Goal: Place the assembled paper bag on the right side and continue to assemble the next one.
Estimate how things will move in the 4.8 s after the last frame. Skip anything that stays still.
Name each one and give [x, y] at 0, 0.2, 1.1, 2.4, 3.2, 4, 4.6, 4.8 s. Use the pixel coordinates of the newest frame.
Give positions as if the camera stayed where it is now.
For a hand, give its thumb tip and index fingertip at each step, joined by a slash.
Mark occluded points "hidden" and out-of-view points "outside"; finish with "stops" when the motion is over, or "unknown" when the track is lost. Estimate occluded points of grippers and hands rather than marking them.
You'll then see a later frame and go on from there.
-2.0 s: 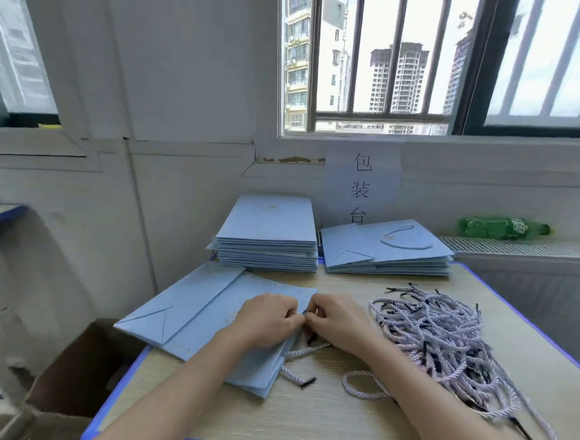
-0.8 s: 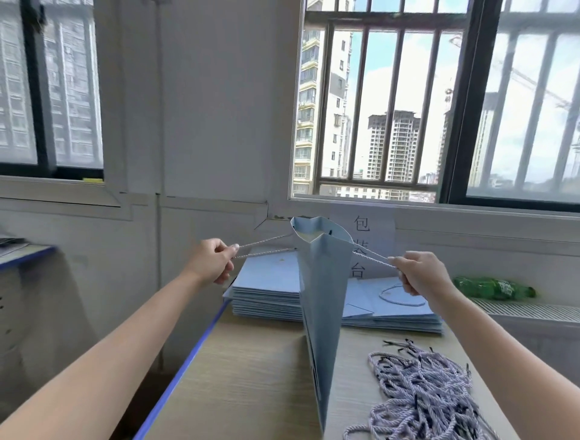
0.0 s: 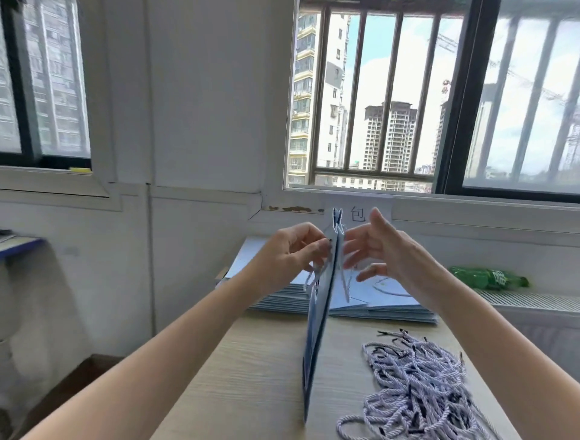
light blue paper bag: [322, 308] [329, 303] [307, 426] [310, 435] [302, 434] [359, 264] [368, 291] [379, 288]
light blue paper bag: [249, 257] [249, 257] [249, 257] [249, 257] [249, 257] [249, 257] [292, 245] [291, 261]
left hand: [325, 243]/[329, 250] [328, 250]/[340, 253] [255, 337]/[260, 340] [297, 334]/[293, 309] [295, 359]/[286, 336] [312, 257]/[301, 245] [315, 284]/[303, 271] [312, 299]/[303, 282]
right hand: [364, 212]/[336, 244] [330, 247]/[329, 252] [331, 345]/[338, 338] [310, 342]/[308, 320] [308, 340]/[306, 326] [404, 259]/[409, 258] [398, 281]/[395, 272] [355, 274]/[356, 275]

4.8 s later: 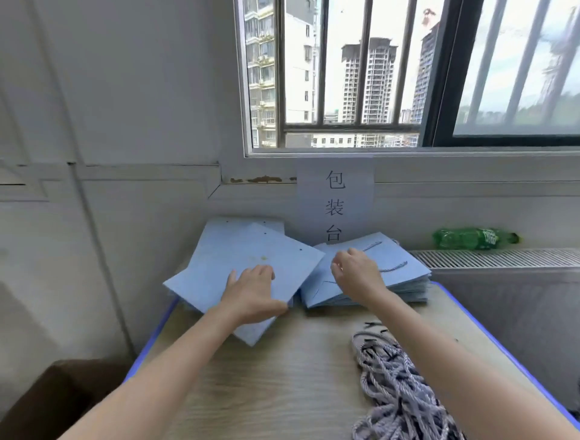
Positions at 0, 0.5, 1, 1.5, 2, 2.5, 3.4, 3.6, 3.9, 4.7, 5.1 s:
light blue paper bag: [243, 275] outside [196, 407] [194, 417] [200, 414] [200, 414] [203, 393] [199, 400] [203, 399] [197, 397] [196, 390]
twisted rope handle: hidden hidden [369, 359] [323, 365] [256, 342] [280, 356] [300, 334] [294, 340] [296, 345] [271, 388] [264, 383]
left hand: [284, 297]/[274, 275] [285, 364]/[261, 333] [290, 352]/[265, 339] [294, 353]/[292, 329] [244, 314]/[247, 331] [273, 341]/[267, 350] [302, 395]/[284, 342] outside/[280, 363] outside/[276, 372] [266, 406]/[252, 411] [266, 414]/[266, 383]
right hand: [335, 258]/[336, 258] [309, 325]/[308, 330] [343, 311]/[345, 309] [294, 351]/[291, 349] [346, 338]/[340, 344] [309, 337]/[310, 339] [305, 348]/[305, 352] [295, 366]/[292, 368] [276, 398]/[275, 398] [276, 383]/[275, 399] [276, 401]/[288, 411]

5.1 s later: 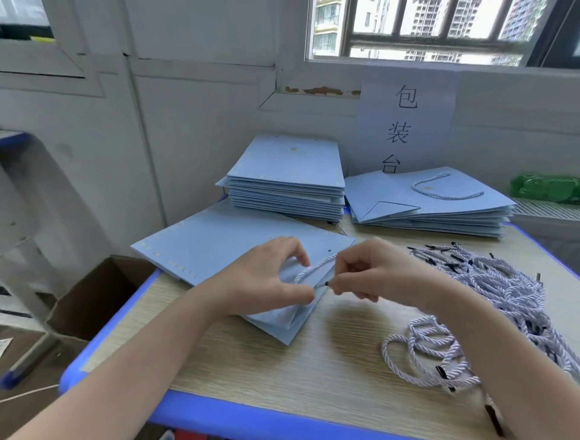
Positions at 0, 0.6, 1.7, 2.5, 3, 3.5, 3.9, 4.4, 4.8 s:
light blue paper bag: [245, 259] [244, 262] [243, 283] [238, 272] [258, 261] [254, 246] [301, 184] [257, 253] [253, 267]
twisted rope handle: [315, 267] [328, 254] [321, 265] [316, 309] [333, 275] [361, 272] [413, 247] [359, 328] [359, 328]
left hand: [316, 292]/[316, 271] [311, 257]/[321, 245] [350, 289]/[332, 262] [327, 256]/[315, 264] [342, 321]/[349, 267] [355, 249]/[314, 241] [335, 217]/[334, 193] [341, 256]/[337, 247] [357, 289]/[342, 264]
right hand: [326, 287]/[339, 296] [367, 255]/[362, 253] [326, 266]/[327, 268] [326, 252]/[330, 252] [397, 241]/[405, 247] [367, 266]/[333, 242] [401, 209]/[380, 206] [362, 245]/[355, 262] [417, 252]/[409, 252]

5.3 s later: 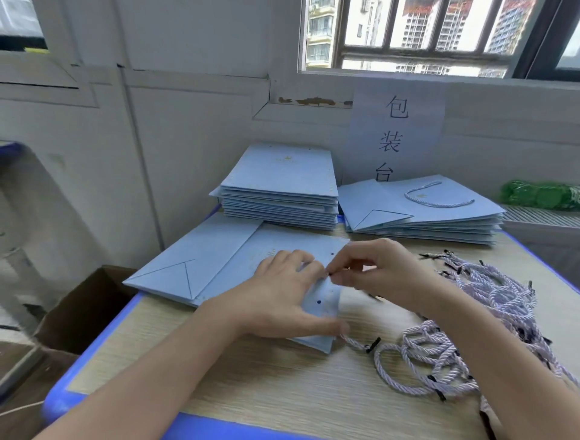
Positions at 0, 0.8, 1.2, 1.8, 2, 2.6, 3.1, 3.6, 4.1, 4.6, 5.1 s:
light blue paper bag: [240, 272] [241, 275] [242, 275] [243, 273] [242, 273] [240, 272] [236, 275] [237, 276] [235, 289] [231, 302] [232, 291]
twisted rope handle: [349, 277] [329, 291] [325, 294] [316, 295] [316, 299] [327, 273] [346, 271] [325, 272] [324, 275] [322, 274] [315, 325]
left hand: [346, 322]/[334, 274] [347, 327]/[328, 283] [345, 328]/[323, 294] [341, 320]/[318, 286] [340, 319]/[321, 287] [322, 283]/[308, 295] [330, 310]/[324, 269] [312, 269]/[315, 248] [348, 306]/[322, 269] [349, 317]/[323, 280] [326, 272]/[307, 285]
right hand: [329, 279]/[324, 277] [322, 289]/[316, 294] [317, 293]/[310, 297] [318, 290]/[303, 293] [316, 290]/[299, 292] [339, 280]/[330, 294] [364, 261]/[376, 265] [363, 269]/[355, 273] [346, 256]/[350, 257] [326, 278]/[325, 270] [359, 247]/[346, 260]

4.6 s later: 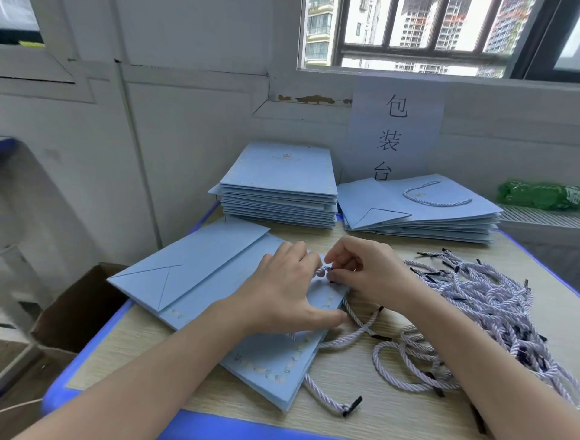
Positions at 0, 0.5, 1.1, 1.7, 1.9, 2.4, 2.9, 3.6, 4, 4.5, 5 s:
light blue paper bag: [231, 299] [231, 288] [228, 282] [231, 279] [229, 273] [305, 231] [293, 206] [320, 186] [336, 194] [298, 195] [323, 273]
twisted rope handle: [324, 396] [324, 396] [324, 396] [324, 396] [348, 354] [456, 268] [509, 30] outside [465, 80] hidden hidden
twisted rope handle: [322, 272] [314, 322] [312, 265] [320, 271] [321, 276] [346, 159] [251, 109] [238, 90] [280, 143] [276, 138] [332, 236]
left hand: [348, 315]/[323, 278] [326, 270]/[307, 282] [333, 275]/[309, 265] [353, 294]/[309, 275] [328, 269]/[309, 276] [351, 167]/[345, 173] [208, 102]/[203, 107] [193, 69]/[192, 81] [262, 173]/[259, 178] [284, 92]/[287, 92] [283, 145]/[302, 145]
right hand: [326, 276]/[325, 268] [358, 245]/[345, 258] [359, 249]/[367, 261] [350, 265]/[338, 271] [337, 270]/[334, 274] [355, 208]/[363, 196] [441, 103]/[438, 96] [465, 45]/[468, 53] [400, 167]/[404, 176] [410, 16]/[353, 66] [372, 151]/[386, 152]

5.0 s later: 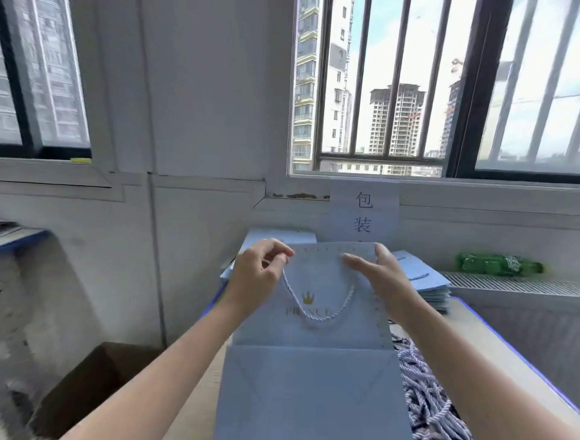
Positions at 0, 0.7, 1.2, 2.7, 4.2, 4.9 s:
light blue paper bag: [313, 345] [320, 410] [312, 417] [387, 267] stops
light blue paper bag: [281, 236] [281, 236] [281, 236] [276, 263] [247, 350] [248, 345]
twisted rope handle: [317, 316] [397, 263] stops
twisted rope handle: hidden hidden hidden hidden [359, 351] [351, 360]
left hand: [281, 254]/[293, 255] [309, 327]/[303, 304] [312, 337]/[298, 309] [323, 290]/[308, 260] [315, 342]/[309, 336] [313, 352]/[303, 323]
right hand: [339, 255]/[351, 251] [317, 313]/[312, 295] [320, 321]/[320, 298] [335, 299]/[328, 291] [346, 333]/[353, 331] [329, 328]/[321, 330]

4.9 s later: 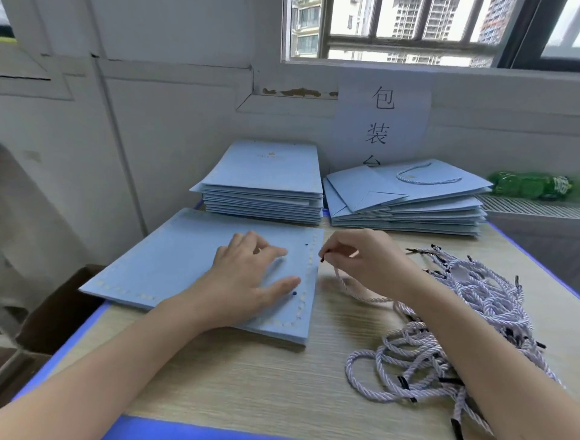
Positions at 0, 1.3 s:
twisted rope handle: [353, 290] [297, 267]
left hand: [303, 281]/[294, 245] [291, 279]/[279, 294]
right hand: [327, 252]/[317, 254] [302, 265]/[301, 281]

